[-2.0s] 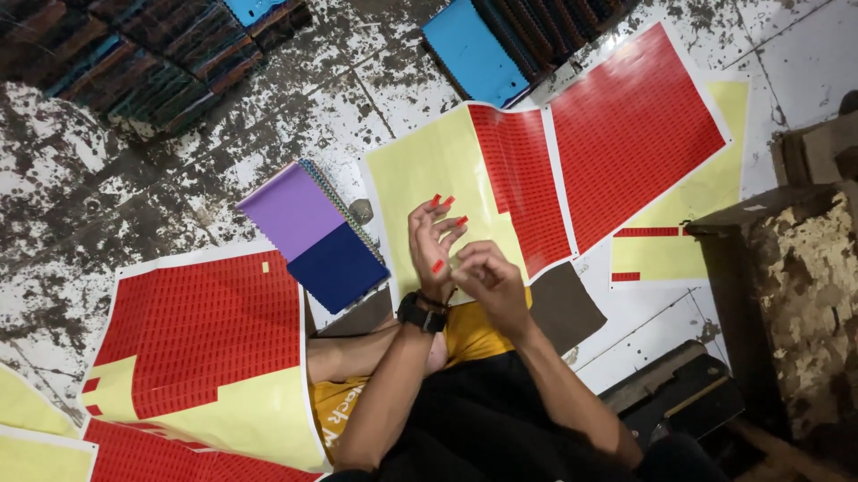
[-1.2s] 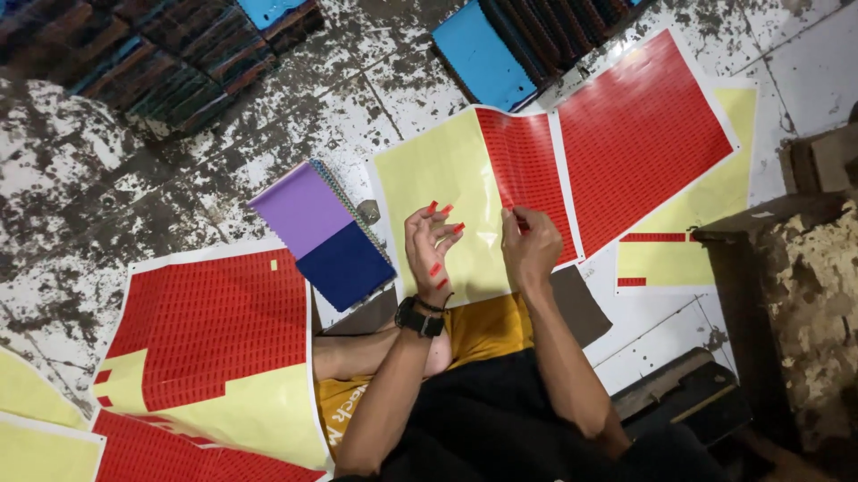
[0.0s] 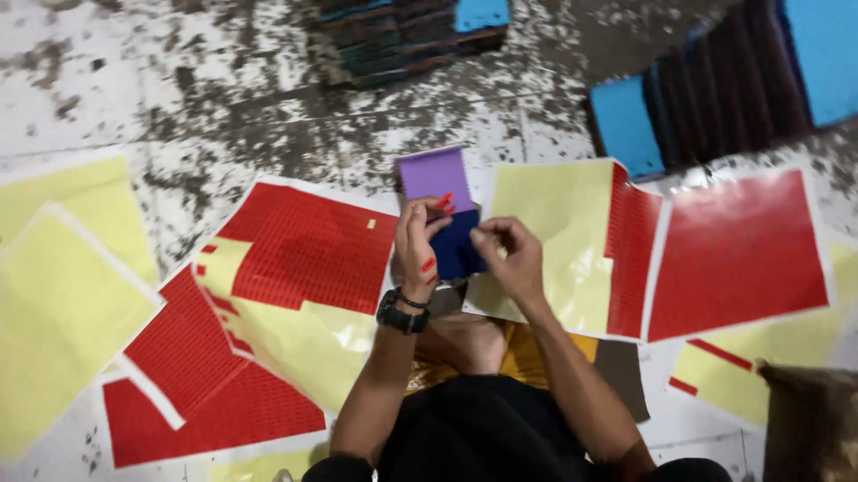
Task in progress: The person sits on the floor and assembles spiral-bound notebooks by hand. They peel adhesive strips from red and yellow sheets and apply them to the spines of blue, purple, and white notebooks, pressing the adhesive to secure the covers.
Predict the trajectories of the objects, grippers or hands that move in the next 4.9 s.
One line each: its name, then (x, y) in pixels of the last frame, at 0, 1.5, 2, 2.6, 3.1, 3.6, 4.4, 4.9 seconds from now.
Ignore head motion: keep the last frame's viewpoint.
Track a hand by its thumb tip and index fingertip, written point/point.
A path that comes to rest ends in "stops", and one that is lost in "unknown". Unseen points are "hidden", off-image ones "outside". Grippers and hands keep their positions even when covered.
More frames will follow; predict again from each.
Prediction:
small red sticker: (449, 210) (406, 167) hidden hidden hidden hidden hidden hidden
small red sticker: (446, 199) hidden hidden (395, 176) (407, 170) (410, 167) hidden hidden
small red sticker: (440, 204) hidden hidden (389, 149) hidden hidden (384, 166) (397, 183)
small red sticker: (428, 265) hidden hidden (374, 211) (386, 220) (381, 217) (373, 212) (373, 216)
small red sticker: (430, 278) hidden hidden (371, 226) hidden hidden (370, 224) (371, 229)
left hand: (419, 204)/(440, 202) (405, 182)/(396, 163) (410, 170)/(401, 164) (385, 176)/(381, 149) (396, 188)/(396, 157) (411, 172)/(405, 162) (377, 175)/(369, 156) (388, 181)/(386, 157)
right hand: (473, 235)/(484, 224) (417, 171)/(412, 170) (428, 168)/(420, 152) (415, 181)/(412, 171) (418, 175)/(414, 173) (421, 172)/(415, 171) (426, 170)/(425, 157) (424, 200)/(423, 187)

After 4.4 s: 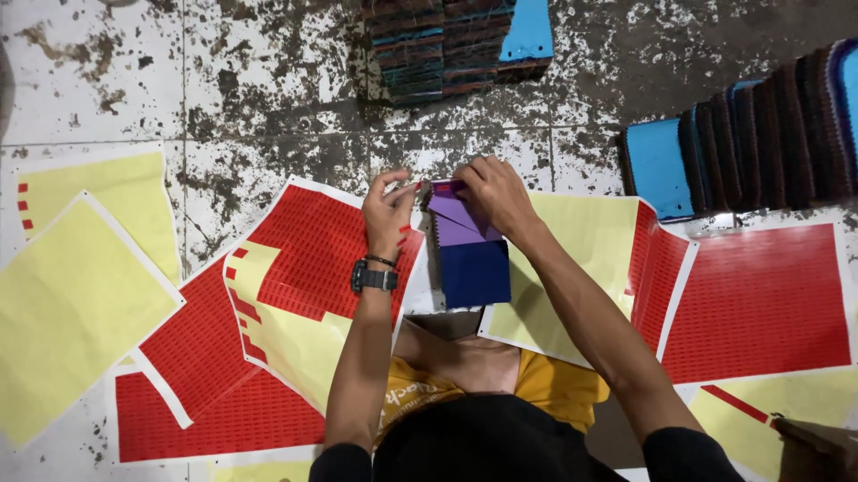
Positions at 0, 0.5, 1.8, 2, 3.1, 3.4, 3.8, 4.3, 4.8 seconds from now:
small red sticker: (420, 185) (432, 203) hidden hidden hidden hidden hidden hidden hidden
small red sticker: (405, 229) (405, 234) (426, 223) (410, 224) (444, 212) (452, 203) (447, 188) hidden hidden
small red sticker: (401, 241) (402, 246) (407, 239) (407, 238) hidden hidden hidden hidden (419, 242)
left hand: (412, 193)/(407, 174) (422, 200)/(423, 176) (431, 187)/(427, 173) (413, 183)/(411, 172) (442, 177)/(440, 172) (419, 175)/(419, 168) (419, 207)/(431, 194) (428, 205)/(443, 192) (416, 189)/(421, 173)
right hand: (459, 191)/(460, 179) (456, 222)/(456, 208) (456, 184)/(461, 191) (460, 190)/(467, 198) (450, 216)/(448, 213) (461, 202)/(458, 204) (451, 191)/(451, 193) (461, 188)/(461, 182) (450, 225)/(445, 218)

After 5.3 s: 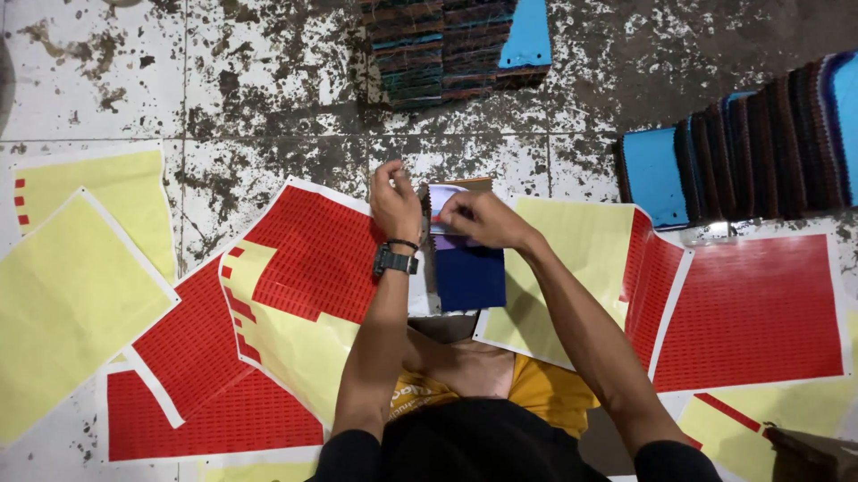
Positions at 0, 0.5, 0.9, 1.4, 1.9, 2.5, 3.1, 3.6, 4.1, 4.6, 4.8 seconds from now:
small red sticker: (436, 220) (439, 191) hidden hidden hidden hidden hidden hidden hidden hidden hidden
left hand: (398, 177)/(401, 164) (416, 197)/(431, 195) (421, 204)/(437, 195) (415, 174)/(420, 164) (426, 169)/(431, 160) (404, 195)/(412, 186) (423, 196)/(430, 187) (422, 197)/(428, 186) (439, 192)/(433, 188) (423, 194)/(435, 185) (431, 206)/(442, 187)
right hand: (444, 223)/(440, 220) (448, 194)/(447, 194) (457, 192)/(456, 183) (447, 227)/(445, 218) (446, 228)/(442, 224) (454, 187)/(439, 175) (446, 204)/(446, 199) (452, 199)/(450, 196) (463, 190)/(455, 175) (459, 201)/(464, 195) (466, 226)/(456, 190)

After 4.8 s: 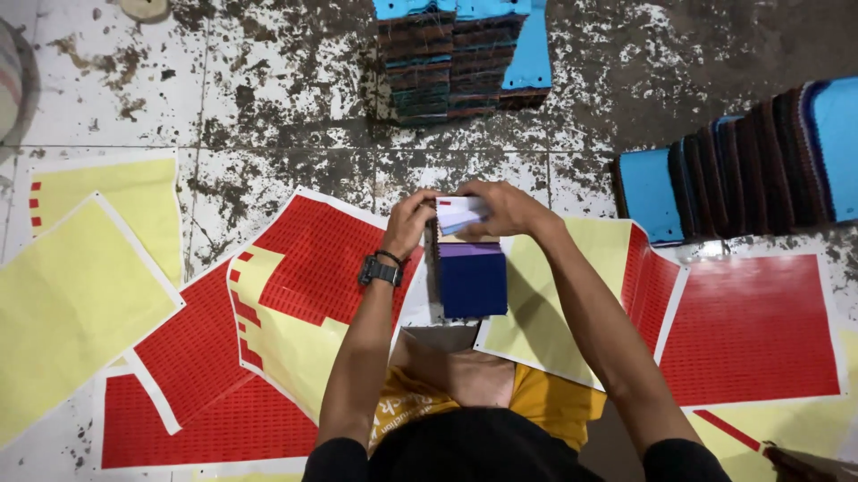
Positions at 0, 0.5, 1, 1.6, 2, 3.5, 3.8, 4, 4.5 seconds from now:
small red sticker: hidden hidden hidden hidden hidden (627, 317) (617, 312) (617, 299) (611, 285)
left hand: (435, 214)/(445, 197) (429, 227)/(442, 195) (428, 218)/(435, 197) (447, 226)/(452, 219) (578, 313)/(591, 302) (628, 322)/(626, 317) (615, 321)/(617, 313) (615, 317)/(616, 297) (613, 312)/(610, 282)
right hand: (468, 233)/(459, 199) (474, 251)/(453, 198) (479, 221)/(464, 206) (483, 308)/(480, 285) (642, 318)/(647, 307) (636, 339)/(635, 322) (621, 316)/(631, 317) (624, 316)/(631, 315) (623, 309)/(633, 310)

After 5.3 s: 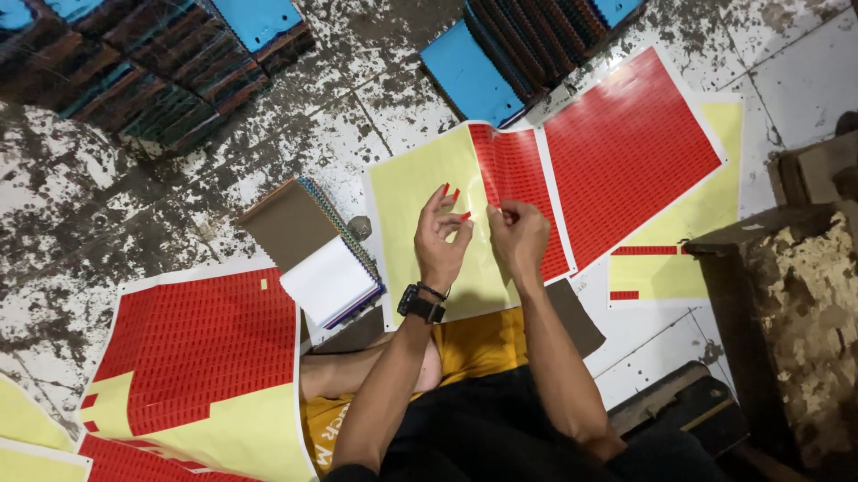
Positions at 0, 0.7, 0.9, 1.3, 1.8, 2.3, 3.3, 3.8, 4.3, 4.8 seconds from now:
small red sticker: (445, 189) (438, 185) (433, 186) (420, 184) (409, 192) (402, 190) (281, 213) (204, 258) (239, 248) (261, 229)
small red sticker: (465, 217) (467, 220) (466, 219) (458, 212) (445, 217) (443, 212) (340, 224) (267, 254) (293, 253) (317, 241)
small red sticker: (456, 194) (457, 203) (452, 202) (449, 197) (437, 203) (433, 200) (328, 215) (252, 249) (282, 246) (305, 232)
small red sticker: hidden (445, 184) (441, 185) (436, 182) (425, 189) (420, 187) (304, 209) (228, 245) (264, 238) (286, 223)
small red sticker: hidden hidden hidden (447, 236) (433, 246) (423, 241) (323, 268) (261, 304) (279, 302) (285, 287)
small red sticker: hidden hidden hidden hidden (493, 194) (426, 254) (333, 281) (273, 314) (289, 314) (295, 300)
small red sticker: hidden hidden hidden hidden hidden hidden (340, 294) (284, 319) (299, 319) (307, 306)
left hand: (470, 224)/(440, 188) (468, 222)/(434, 184) (461, 218)/(429, 185) (418, 199)/(421, 184) (413, 202)/(411, 188) (394, 201)/(404, 190) (274, 232)/(283, 208) (198, 276)/(210, 250) (232, 264)/(241, 241) (244, 249)/(265, 226)
right hand: (491, 214)/(499, 209) (488, 205)/(499, 201) (490, 206)/(497, 203) (440, 244)/(447, 235) (488, 198)/(495, 195) (433, 249)/(456, 210) (331, 304)/(340, 290) (303, 285)/(311, 294) (467, 216)/(472, 217) (310, 324)/(305, 326)

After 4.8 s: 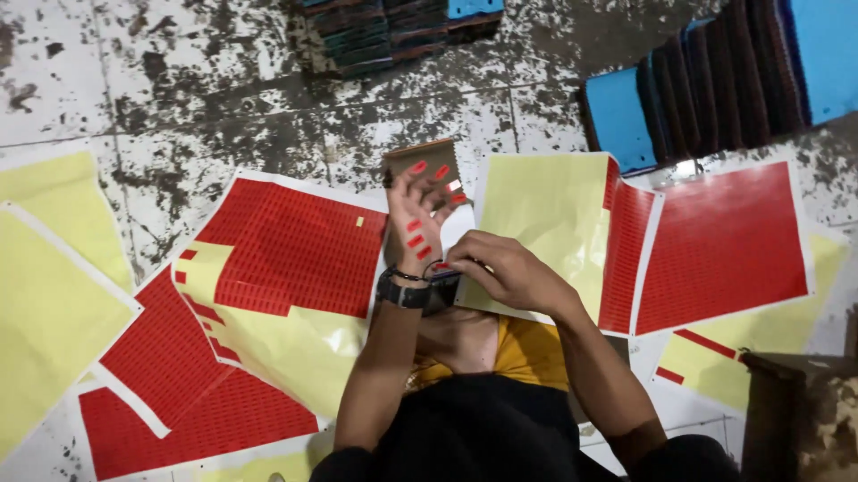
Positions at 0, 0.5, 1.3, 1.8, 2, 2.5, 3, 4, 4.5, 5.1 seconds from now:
small red sticker: (418, 167) (387, 158) (383, 147) hidden hidden hidden (368, 152) hidden hidden hidden
small red sticker: (460, 198) (429, 184) hidden hidden hidden hidden hidden hidden hidden hidden
small red sticker: (453, 186) (423, 172) hidden hidden hidden hidden hidden hidden hidden hidden
small red sticker: (441, 171) (409, 160) hidden hidden hidden hidden hidden hidden hidden hidden
small red sticker: (413, 226) (389, 219) hidden hidden hidden hidden hidden hidden hidden hidden
small red sticker: (416, 241) (393, 234) (378, 218) hidden hidden hidden hidden hidden hidden hidden
small red sticker: (424, 252) (402, 245) (380, 233) hidden hidden hidden hidden hidden hidden hidden
left hand: (398, 177)/(420, 167) (357, 169)/(390, 153) (356, 165)/(397, 166) (385, 174)/(372, 156) (392, 178)/(384, 162) (399, 169)/(381, 152) (374, 179)/(356, 147) (388, 169)/(382, 156) (387, 170)/(373, 145) (384, 177)/(375, 147)
right hand: (452, 263)/(443, 264) (428, 239)/(431, 226) (416, 173)/(414, 170) (419, 161)/(418, 159) (406, 169)/(403, 166) (407, 174)/(410, 168) (409, 160)/(411, 162) (410, 165)/(408, 170) (412, 155)/(413, 154) (404, 177)/(401, 169)

